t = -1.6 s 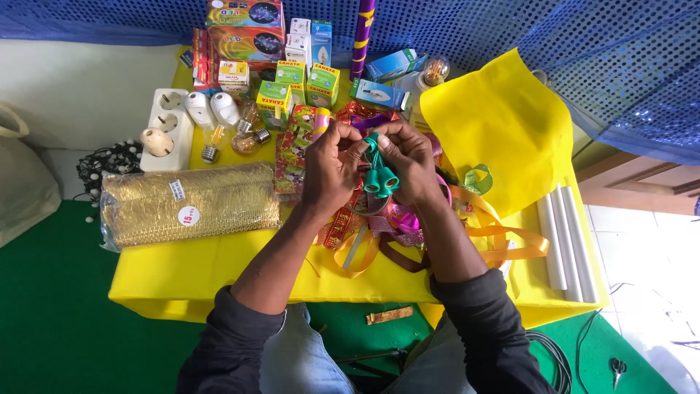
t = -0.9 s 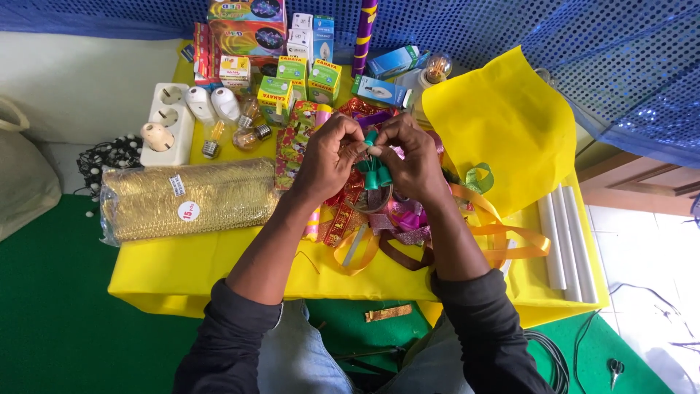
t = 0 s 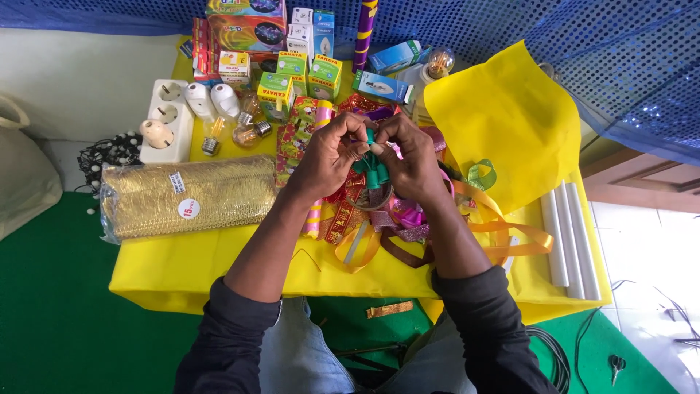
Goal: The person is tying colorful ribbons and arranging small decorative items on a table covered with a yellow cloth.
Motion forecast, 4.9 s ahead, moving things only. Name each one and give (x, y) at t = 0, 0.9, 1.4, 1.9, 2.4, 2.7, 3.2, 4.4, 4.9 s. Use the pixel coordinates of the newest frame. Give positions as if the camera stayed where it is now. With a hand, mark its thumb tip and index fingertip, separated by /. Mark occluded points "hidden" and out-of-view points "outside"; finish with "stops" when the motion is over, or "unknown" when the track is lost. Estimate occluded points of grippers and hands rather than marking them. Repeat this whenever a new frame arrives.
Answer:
bunch of green lamp sockets: (372, 166) (370, 164) (367, 162) (366, 158) (375, 161) (376, 145) (369, 143) (353, 118) (382, 92)
single green lamp socket: hidden hidden hidden hidden (382, 125) (396, 116) (391, 118) (414, 112) (422, 109)
left hand: (371, 143)/(365, 143) (365, 136)/(361, 140) (365, 136)/(362, 141) (364, 134)/(358, 137) (377, 144)/(372, 147) (378, 146)/(371, 128) (374, 143)/(375, 133) (345, 112)/(344, 108) (379, 97)/(387, 95)
right hand: (373, 146)/(378, 146) (371, 142)/(380, 140) (374, 140)/(378, 144) (373, 137)/(374, 137) (390, 124)/(387, 126) (404, 116)/(398, 118) (399, 119)/(397, 121) (422, 106)/(426, 109) (431, 103)/(433, 107)

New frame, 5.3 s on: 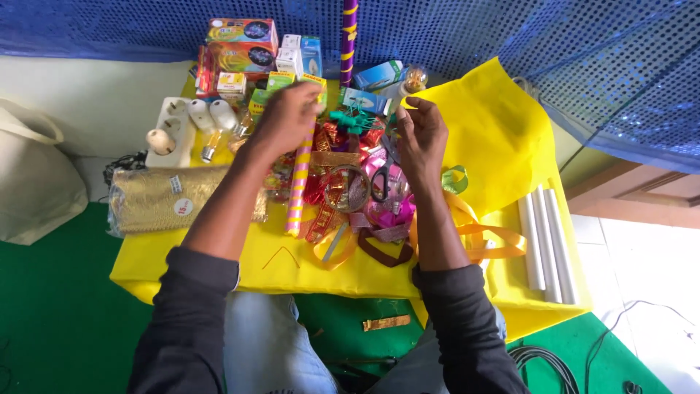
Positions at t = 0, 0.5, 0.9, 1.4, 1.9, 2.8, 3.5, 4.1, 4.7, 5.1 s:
single green lamp socket: (383, 120) (373, 124) (374, 123) (390, 132) (418, 118) (373, 148) (348, 142) (366, 136) (360, 177) (376, 162)
pink and yellow striped tube: (301, 175) (292, 179) (287, 169) (235, 159) (219, 148) (293, 157) (279, 156) (282, 157) (307, 171) (308, 169)
left hand: (314, 107)/(325, 94) (315, 134)/(294, 114) (313, 131)/(302, 110) (264, 112)/(281, 103) (283, 130)/(297, 114) (357, 170)/(363, 151) (350, 152)/(353, 134) (347, 165)/(357, 147) (331, 206)/(355, 177) (330, 205)/(354, 170)
right hand: (403, 108)/(408, 101) (380, 122)/(381, 114) (376, 122)/(378, 110) (368, 125)/(378, 115) (400, 106)/(405, 108) (369, 131)/(375, 138) (337, 152)/(344, 130) (374, 138)/(357, 129) (374, 188)/(358, 168) (387, 172)/(378, 156)

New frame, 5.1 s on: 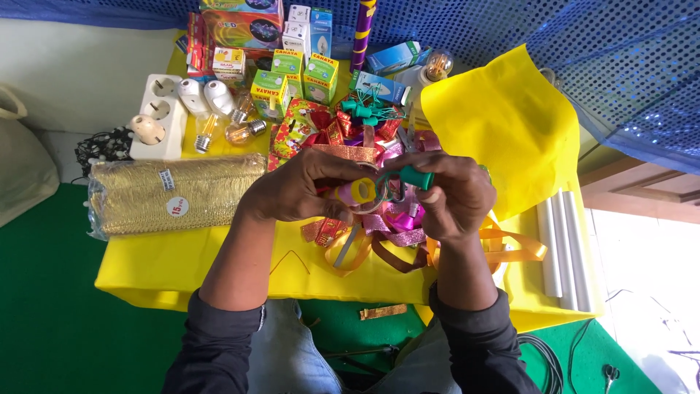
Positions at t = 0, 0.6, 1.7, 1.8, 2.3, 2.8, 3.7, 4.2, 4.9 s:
single green lamp socket: (416, 177) (383, 163) (379, 169) (380, 165) (368, 163) hidden hidden (311, 126) (317, 158)
pink and yellow striped tube: (347, 194) (336, 167) (346, 179) (345, 179) (343, 175) (341, 174) (298, 166) (294, 171) (293, 190)
left hand: (352, 217)/(380, 179) (353, 191)/(365, 153) (358, 202)/(377, 171) (359, 203)/(378, 170) (359, 196)/(376, 165) (361, 193)/(374, 163) (323, 151)/(315, 115) (324, 160)/(307, 111) (320, 185)/(335, 157)
right hand: (430, 191)/(416, 169) (373, 181)/(383, 175) (394, 176)/(381, 154) (393, 171)/(384, 148) (379, 174)/(368, 150) (367, 177)/(360, 153) (419, 122)/(397, 121) (416, 178)/(422, 179) (445, 166)/(458, 148)

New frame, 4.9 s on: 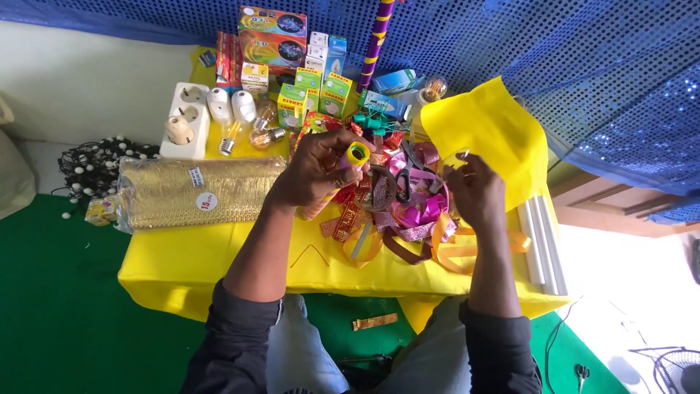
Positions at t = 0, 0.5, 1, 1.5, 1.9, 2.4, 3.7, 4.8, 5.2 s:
pink and yellow striped tube: (335, 180) (336, 178) (336, 180) (336, 183) (342, 181) (343, 181) (344, 179) (350, 181) (343, 180)
clear candle light bulb: hidden (432, 115) (393, 123) (388, 132) (392, 142) (392, 142) (394, 142) (421, 134) (427, 123)
left hand: (360, 175)/(371, 152) (363, 172)/(372, 153) (363, 171)/(373, 152) (368, 179)/(379, 160) (366, 181)/(375, 169) (366, 180)/(376, 172) (368, 184)/(381, 162) (390, 164)/(399, 153) (388, 159)/(391, 159)
right hand: (448, 170)/(457, 156) (428, 128)/(442, 88) (385, 139)/(396, 95) (377, 157)/(393, 93) (395, 154)/(395, 119) (410, 154)/(391, 106) (399, 155)/(399, 108) (435, 128)/(441, 86) (439, 124)/(437, 94)

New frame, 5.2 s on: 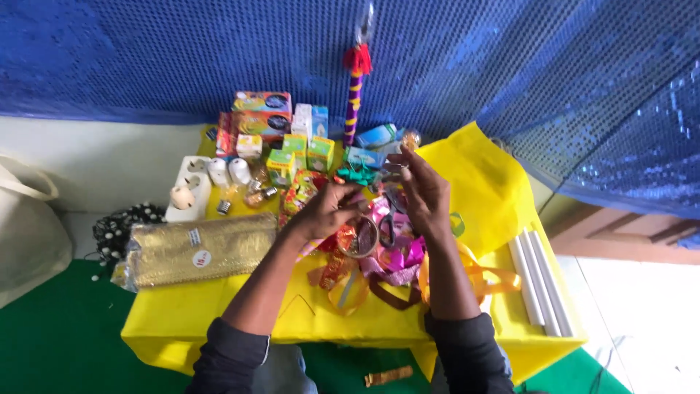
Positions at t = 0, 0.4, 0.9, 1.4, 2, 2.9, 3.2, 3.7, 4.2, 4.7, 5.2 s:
pink and yellow striped tube: (328, 228) (334, 236) (311, 240) (302, 240) stops
clear candle light bulb: (392, 172) (409, 204) (400, 216) (389, 226) stops
left hand: (367, 206)/(371, 205) (382, 225)/(386, 217) (365, 232)/(367, 214) (352, 235)/(358, 216) (346, 236)/(358, 219) (344, 239)/(351, 231) (346, 238)/(357, 229) (342, 237)/(357, 220) (343, 238)/(353, 217) (345, 240)/(352, 219) (348, 241)/(358, 218)
right hand: (402, 172)/(397, 147) (418, 209)/(415, 189) (411, 213)/(403, 206) (394, 235)/(388, 215) (389, 226)/(381, 228) (378, 240)/(376, 214) (389, 224)/(380, 219) (388, 225)/(383, 215) (394, 222)/(389, 213) (391, 222)/(386, 211) (385, 231)/(384, 217)

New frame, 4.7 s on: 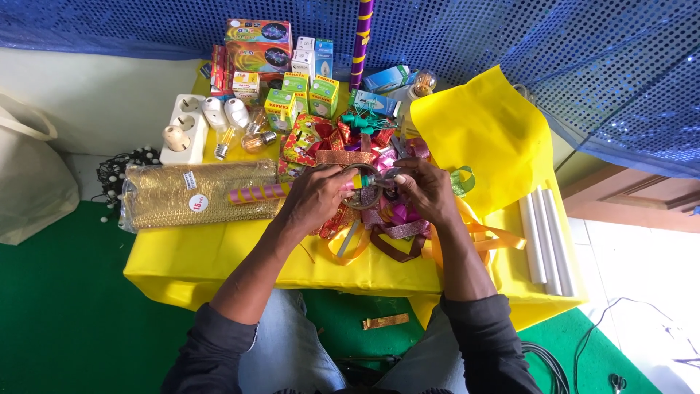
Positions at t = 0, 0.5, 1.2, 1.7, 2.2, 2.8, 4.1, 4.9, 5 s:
pink and yellow striped tube: (293, 189) (298, 189) (300, 187) (326, 181) (313, 161) (298, 171) stops
clear candle light bulb: (392, 178) (389, 180) (391, 169) (390, 130) (330, 108) (298, 110) (289, 104) stops
left hand: (348, 190)/(356, 169) (351, 192)/(362, 168) (357, 182)/(363, 157) (366, 164)/(365, 138) (333, 156)/(328, 131) (304, 151)/(316, 138) (299, 161)/(307, 148) stops
right hand: (396, 173)/(393, 161) (390, 183)/(390, 167) (403, 173)/(406, 140) (401, 125)/(396, 101) (337, 120)/(344, 51) (304, 122)/(299, 69) (387, 171)/(380, 157) (330, 201)/(334, 187) (322, 202)/(329, 181)

